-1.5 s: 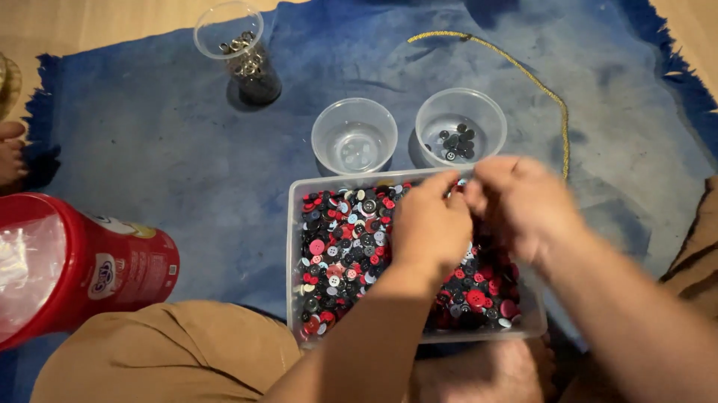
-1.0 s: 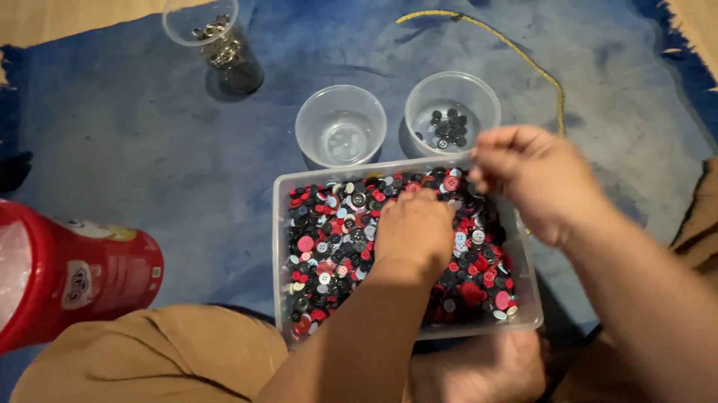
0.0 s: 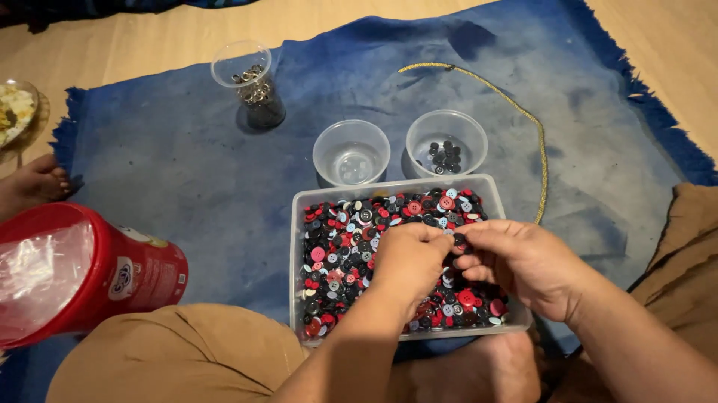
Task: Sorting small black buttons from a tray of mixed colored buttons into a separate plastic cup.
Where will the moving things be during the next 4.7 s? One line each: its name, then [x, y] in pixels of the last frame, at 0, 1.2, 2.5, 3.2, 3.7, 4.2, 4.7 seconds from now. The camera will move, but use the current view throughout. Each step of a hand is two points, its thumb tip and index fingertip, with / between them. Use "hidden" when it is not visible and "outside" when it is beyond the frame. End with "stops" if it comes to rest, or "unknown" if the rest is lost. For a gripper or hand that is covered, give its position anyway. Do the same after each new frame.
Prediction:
small black button: hidden hidden [452, 240] [460, 193] [466, 160] hidden hidden
left hand: [451, 242]/[447, 241] [394, 255]/[400, 248] [439, 242]/[441, 236] [430, 253]/[439, 253] [397, 271]/[397, 275] [405, 249]/[413, 250] [423, 251]/[431, 251]
right hand: [471, 235]/[459, 236] [475, 153]/[470, 150] [460, 238]/[455, 229] [445, 253]/[440, 246] [474, 161]/[467, 159] [477, 154]/[470, 150] [451, 216]/[445, 218]

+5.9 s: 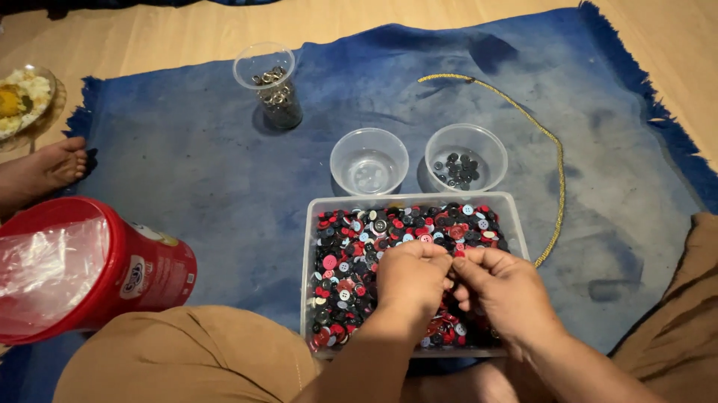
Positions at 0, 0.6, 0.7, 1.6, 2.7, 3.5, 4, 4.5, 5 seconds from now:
small black button: [452, 269] [474, 208] [488, 174] hidden hidden hidden hidden hidden hidden
left hand: [443, 263]/[448, 258] [414, 270]/[418, 278] [408, 274]/[411, 278] [418, 290]/[416, 294] [415, 272]/[420, 261] [408, 308]/[400, 291] [396, 294]/[396, 291] [400, 294]/[399, 297] [405, 295]/[402, 302]
right hand: [460, 265]/[454, 268] [486, 204]/[478, 214] [499, 175]/[493, 178] [443, 289]/[440, 285] [487, 191]/[484, 193] [456, 296]/[450, 291] [469, 279]/[457, 272] [450, 302]/[436, 289] [461, 295]/[447, 282]

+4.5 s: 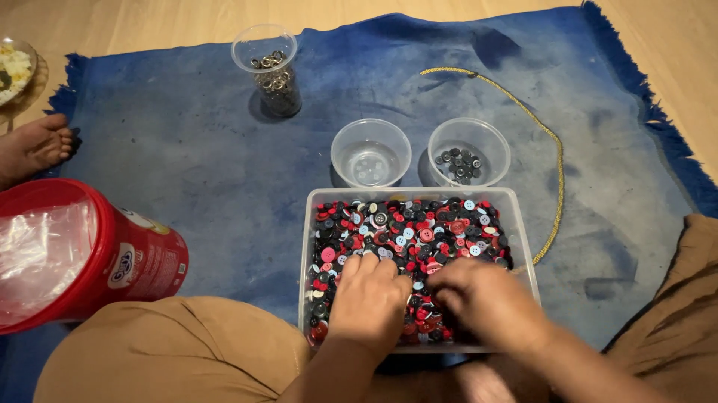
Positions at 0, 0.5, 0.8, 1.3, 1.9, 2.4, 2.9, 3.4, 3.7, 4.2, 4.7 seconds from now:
left hand: [399, 289]/[397, 293] [404, 291]/[400, 297] [413, 302]/[405, 293] [400, 298]/[395, 305] [401, 294]/[397, 301] [405, 296]/[405, 296] [411, 290]/[412, 292] [415, 292]/[418, 295] [406, 287]/[413, 281] [406, 291]/[411, 288] [397, 288]/[401, 283]
right hand: [448, 298]/[434, 285] [459, 291]/[445, 279] [436, 308]/[430, 299] [420, 313]/[412, 293] [430, 295]/[421, 284] [434, 298]/[423, 290] [434, 290]/[433, 289] [436, 293]/[433, 295] [437, 280]/[434, 283] [421, 287]/[424, 291] [422, 276]/[421, 282]

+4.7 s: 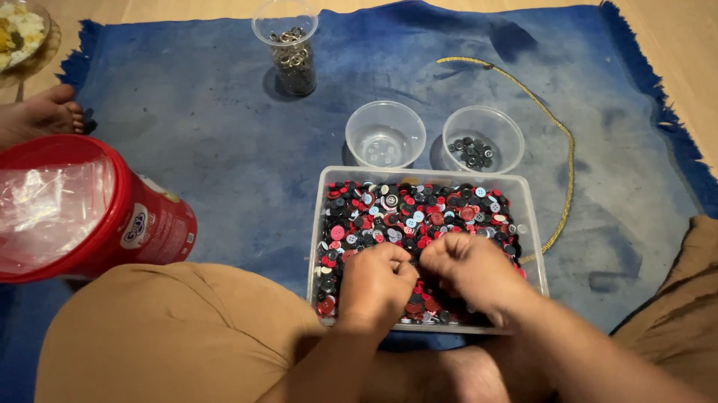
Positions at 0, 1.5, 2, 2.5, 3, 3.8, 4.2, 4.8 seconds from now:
left hand: [403, 271]/[407, 267] [413, 266]/[415, 248] [403, 283]/[408, 269] [424, 278]/[427, 271] [415, 269]/[420, 263] [412, 279]/[411, 286] [408, 272]/[417, 241] [406, 263]/[412, 254]
right hand: [428, 261]/[427, 267] [434, 266]/[428, 265] [495, 169]/[488, 162] [437, 280]/[438, 263] [435, 282]/[432, 283] [424, 301]/[429, 292] [429, 281]/[430, 288] [500, 182]/[496, 177]

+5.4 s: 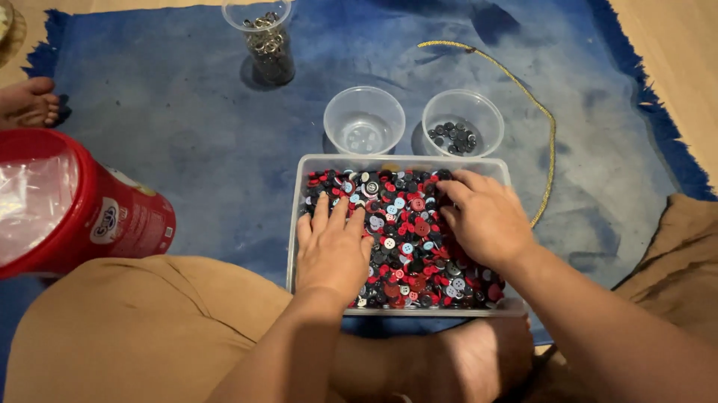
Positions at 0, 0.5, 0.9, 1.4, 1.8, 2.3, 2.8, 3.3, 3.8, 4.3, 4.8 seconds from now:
left hand: [369, 237]/[359, 213] [372, 250]/[371, 236] [378, 251]/[373, 232] [373, 241]/[370, 221] [370, 247]/[369, 230] [385, 245]/[382, 244] [394, 244]/[397, 238] [390, 240]/[397, 233] [391, 244]/[398, 236] [399, 243]/[405, 241] [383, 239]/[385, 233]
right hand: [445, 213]/[439, 188] [411, 240]/[399, 233] [387, 238]/[382, 231] [402, 208]/[398, 199] [380, 242]/[372, 217] [413, 235]/[408, 227] [407, 253]/[399, 240] [426, 223]/[417, 220] [400, 246]/[393, 240] [408, 237]/[407, 236] [450, 168]/[449, 155]

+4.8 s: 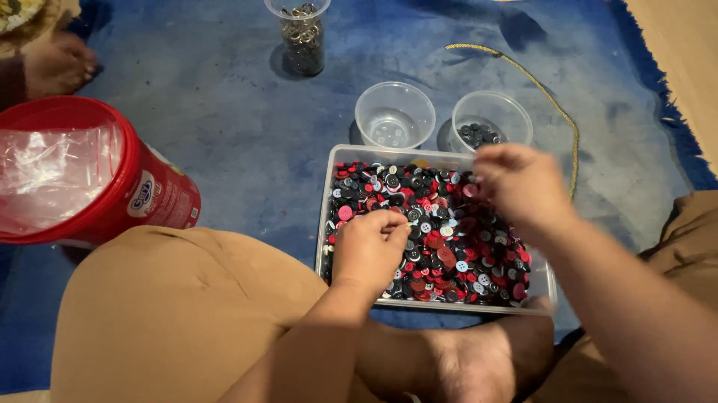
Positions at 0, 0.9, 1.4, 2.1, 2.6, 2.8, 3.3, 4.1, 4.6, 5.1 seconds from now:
small black button: hidden hidden hidden hidden hidden hidden hidden hidden [424, 252] [453, 223]
left hand: [405, 233]/[406, 227] [397, 248]/[401, 249] [414, 240]/[412, 241] [408, 266]/[411, 259] [415, 243]/[424, 251] [408, 242]/[419, 238] [412, 269]/[419, 251] [404, 248]/[412, 252] [415, 253]/[418, 248] [397, 257]/[404, 253]
right hand: [477, 168]/[476, 155] [445, 238]/[431, 227] [501, 163]/[510, 142] [499, 145]/[500, 144] [427, 242]/[417, 235] [432, 241]/[422, 233] [462, 212]/[457, 209] [423, 252]/[412, 243] [432, 251]/[431, 241] [468, 218]/[457, 215]

